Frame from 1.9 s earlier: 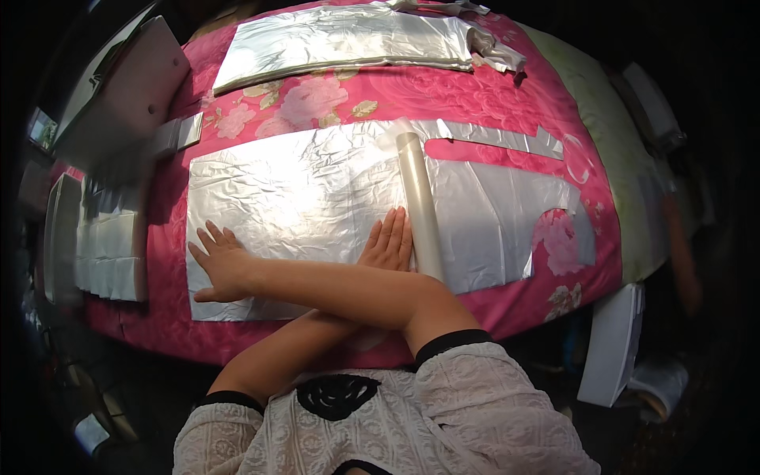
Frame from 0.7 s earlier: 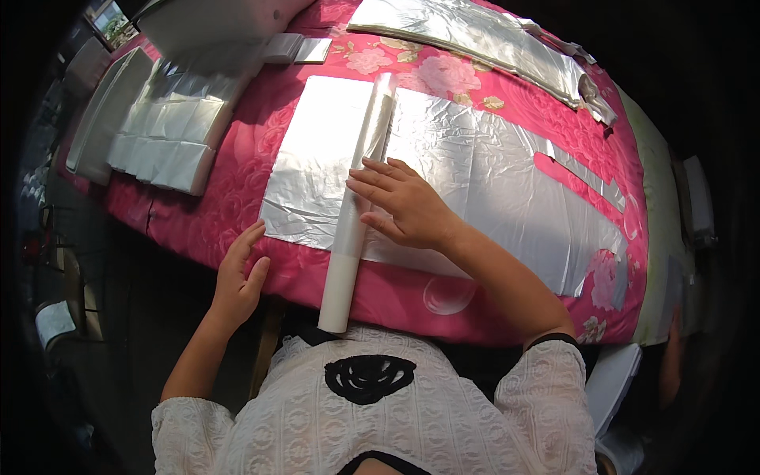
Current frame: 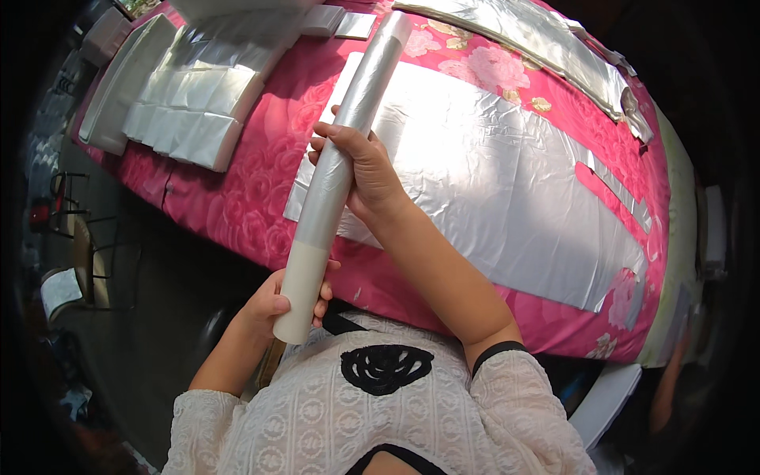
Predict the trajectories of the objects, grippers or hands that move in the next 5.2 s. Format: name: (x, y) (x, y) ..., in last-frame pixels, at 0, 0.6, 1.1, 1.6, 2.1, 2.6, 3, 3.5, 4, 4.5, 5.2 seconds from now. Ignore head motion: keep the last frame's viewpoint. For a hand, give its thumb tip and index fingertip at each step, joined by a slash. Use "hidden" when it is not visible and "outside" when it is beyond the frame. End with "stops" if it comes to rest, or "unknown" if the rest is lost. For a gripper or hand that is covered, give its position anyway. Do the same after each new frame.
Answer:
white plastic pipe: (335, 176) (388, 174) (365, 249) (346, 282) (417, 242) (449, 216) (467, 219) (487, 221) (493, 120) stops
translucent plastic bag: (349, 128) (418, 132) (411, 211) (452, 195) (461, 190) (473, 175) (463, 180) (466, 188) (459, 192) (459, 201) (458, 190)
left hand: (300, 299)/(334, 259) (363, 259)/(373, 254) (338, 306)/(344, 304) (313, 338)/(323, 326) (383, 257)/(394, 224) (424, 315)/(447, 255) (437, 329)/(451, 270) (428, 324)/(450, 269) (421, 317)/(441, 293) (421, 309)/(448, 262) (438, 207)/(432, 166)
right hand: (328, 130)/(341, 112) (365, 188)/(377, 161) (478, 132)/(474, 134) (526, 128)/(528, 141) (516, 124)/(515, 133) (509, 119)/(512, 116) (483, 238)/(482, 204) (508, 237)/(505, 205) (499, 134)/(494, 105) (463, 253)/(453, 232) (472, 201)/(470, 215)

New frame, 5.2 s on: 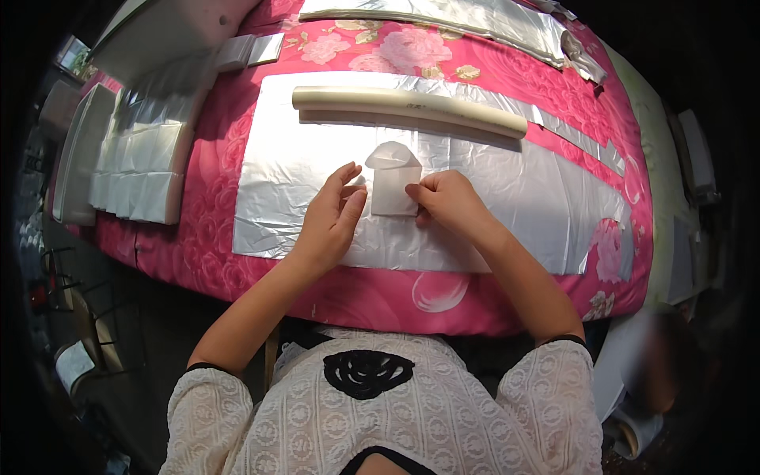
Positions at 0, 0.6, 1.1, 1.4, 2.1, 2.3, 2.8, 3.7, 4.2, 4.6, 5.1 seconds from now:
translucent plastic bag: (394, 184) (401, 170) (399, 170) (399, 213) (390, 187) (391, 190) (399, 186) (286, 304) (241, 186) (289, 46) (277, 45)
left hand: (371, 208)/(359, 168) (411, 260)/(393, 198) (382, 218)/(384, 209) (386, 260)/(394, 239) (373, 207)/(361, 171) (373, 200)/(351, 163) (422, 232)/(387, 162) (295, 324)/(307, 323) (256, 286)/(236, 254) (264, 287)/(250, 259) (270, 291)/(260, 263)
right hand: (410, 192)/(414, 206) (412, 204)/(425, 176) (422, 194)/(405, 172) (419, 223)/(404, 216) (410, 194)/(415, 203) (408, 191)/(419, 207) (406, 201)/(423, 206) (280, 328)/(264, 286) (276, 173)/(279, 172) (301, 46)/(305, 51) (363, 109)/(364, 89)

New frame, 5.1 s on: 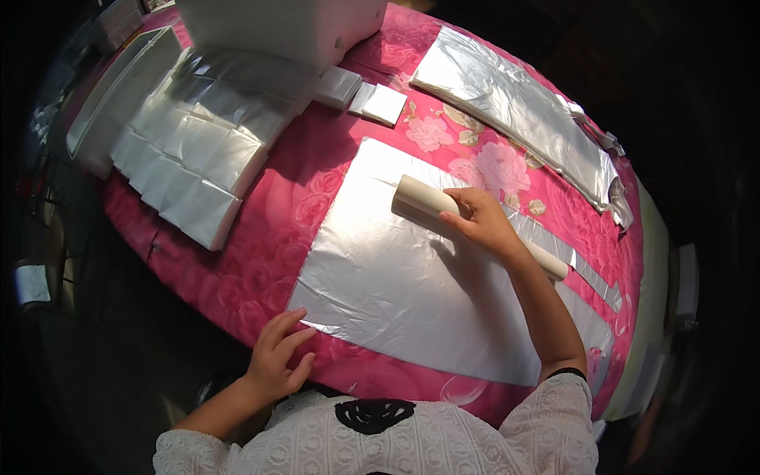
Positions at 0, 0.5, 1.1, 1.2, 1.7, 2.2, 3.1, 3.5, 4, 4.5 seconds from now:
white plastic pipe: (487, 228) (479, 324) (505, 329) (505, 329) (507, 328) (507, 328) (507, 328) (507, 328) (525, 340) (532, 342)
translucent plastic bag: (445, 279) (445, 279) (445, 279) (456, 273) (450, 275) (432, 260) (432, 263) (424, 258) (394, 242) (402, 247)
left hand: (310, 356)/(312, 331) (450, 362)/(468, 316) (500, 350)/(526, 307) unknown
right hand: (445, 211)/(449, 188) (486, 344)/(495, 316) (598, 339)/(604, 332) (599, 340)/(602, 336) (563, 347)/(568, 348) (488, 390)/(494, 375) (576, 365)/(584, 346) (523, 395)/(532, 389) (481, 414)/(488, 414) (483, 415)/(491, 412)

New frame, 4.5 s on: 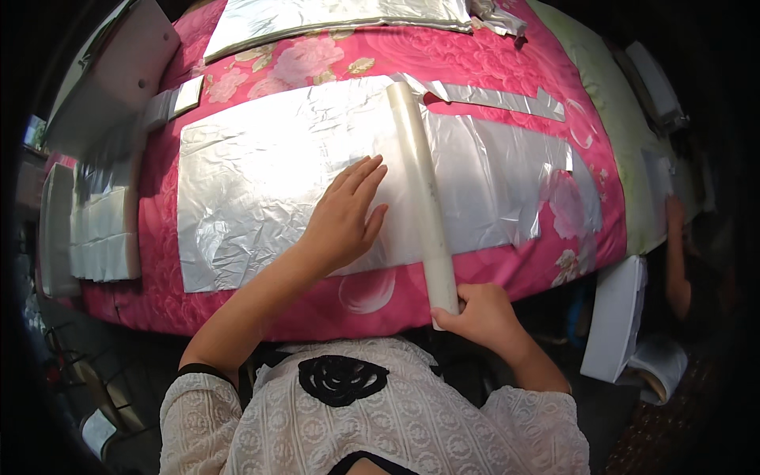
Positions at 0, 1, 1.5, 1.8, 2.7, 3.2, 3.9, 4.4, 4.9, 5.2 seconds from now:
white plastic pipe: (426, 199) (428, 189) (428, 189) (428, 189) (302, 219) (211, 237) (204, 238) (252, 278) (259, 296) (263, 310)
translucent plastic bag: (327, 188) (326, 189) (325, 187) (313, 179) (282, 184) (252, 184) (266, 162) (306, 221) (307, 248) (329, 202)
left hand: (374, 206)/(378, 167) (406, 219)/(398, 173) (408, 221)/(397, 175) (414, 218)/(409, 172) (240, 235)/(220, 196) (221, 321)/(190, 290) (219, 315)/(241, 288) (242, 351)/(262, 339) (242, 366)/(270, 344) (250, 379)/(270, 357)
right hand: (437, 313)/(455, 305) (498, 64)/(486, 61) (323, 23)/(325, 12) (173, 256)/(175, 209) (275, 341)/(255, 322) (210, 254)/(189, 229) (178, 227)/(196, 202) (268, 122)/(277, 116) (271, 177)/(282, 182) (320, 118)/(329, 125)

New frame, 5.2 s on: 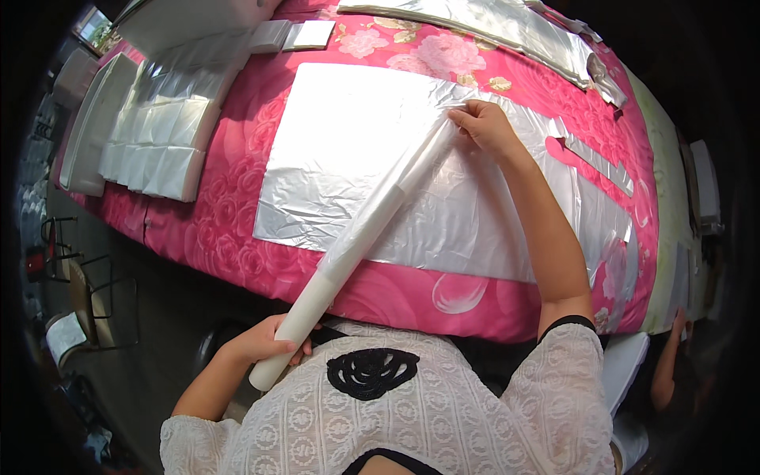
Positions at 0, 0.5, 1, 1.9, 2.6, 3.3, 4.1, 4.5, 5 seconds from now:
white plastic pipe: (329, 280) (386, 297) (418, 222) (507, 168) (451, 102) (447, 108) stops
translucent plastic bag: (393, 190) (438, 179) (424, 178) (417, 191) (417, 199) (418, 216) (423, 173) stops
left hand: (297, 349)/(316, 329) (302, 322)/(325, 292) (394, 312)/(413, 255) (407, 325)/(426, 261) (393, 324)/(416, 295) (385, 278)/(408, 236) (424, 257)/(417, 197) (422, 259)/(415, 200) (403, 220)/(408, 213)
right hand: (450, 114)/(453, 123) (491, 107)/(490, 112) (454, 105)/(454, 106) (511, 184)/(515, 162) (444, 113)/(438, 90) (426, 245)/(413, 226) (428, 197)/(439, 210) (430, 212)/(433, 169) (440, 210)/(418, 181)

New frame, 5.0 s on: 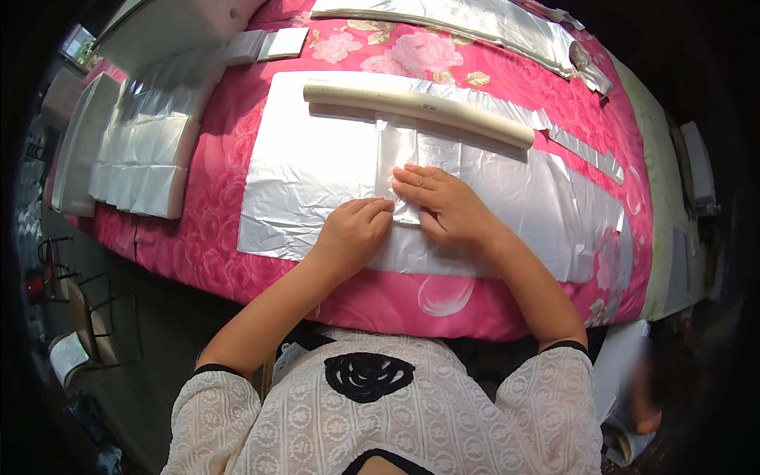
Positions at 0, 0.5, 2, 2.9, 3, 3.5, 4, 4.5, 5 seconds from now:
white plastic pipe: (425, 106) (425, 106) (425, 106) (425, 106) (425, 106) (425, 106) (425, 106) (477, 167) (475, 226)
translucent plastic bag: (398, 171) (397, 207) (401, 178) (282, 309) (291, 314) (274, 53) (301, 43) (295, 40) (295, 40)
left hand: (385, 224)/(390, 217) (377, 266)/(389, 221) (425, 218)/(390, 148) (301, 322)/(309, 323) (297, 324)/(299, 322) (263, 267)/(246, 233) (266, 268)/(249, 235) (294, 270)/(291, 235) (474, 256)/(483, 195)
right hand: (422, 211)/(398, 185) (415, 226)/(399, 218) (420, 194)/(438, 189) (284, 325)/(269, 295) (298, 317)/(286, 300) (289, 56)/(297, 61) (313, 47)/(339, 41) (480, 186)/(487, 160) (554, 217)/(562, 193)

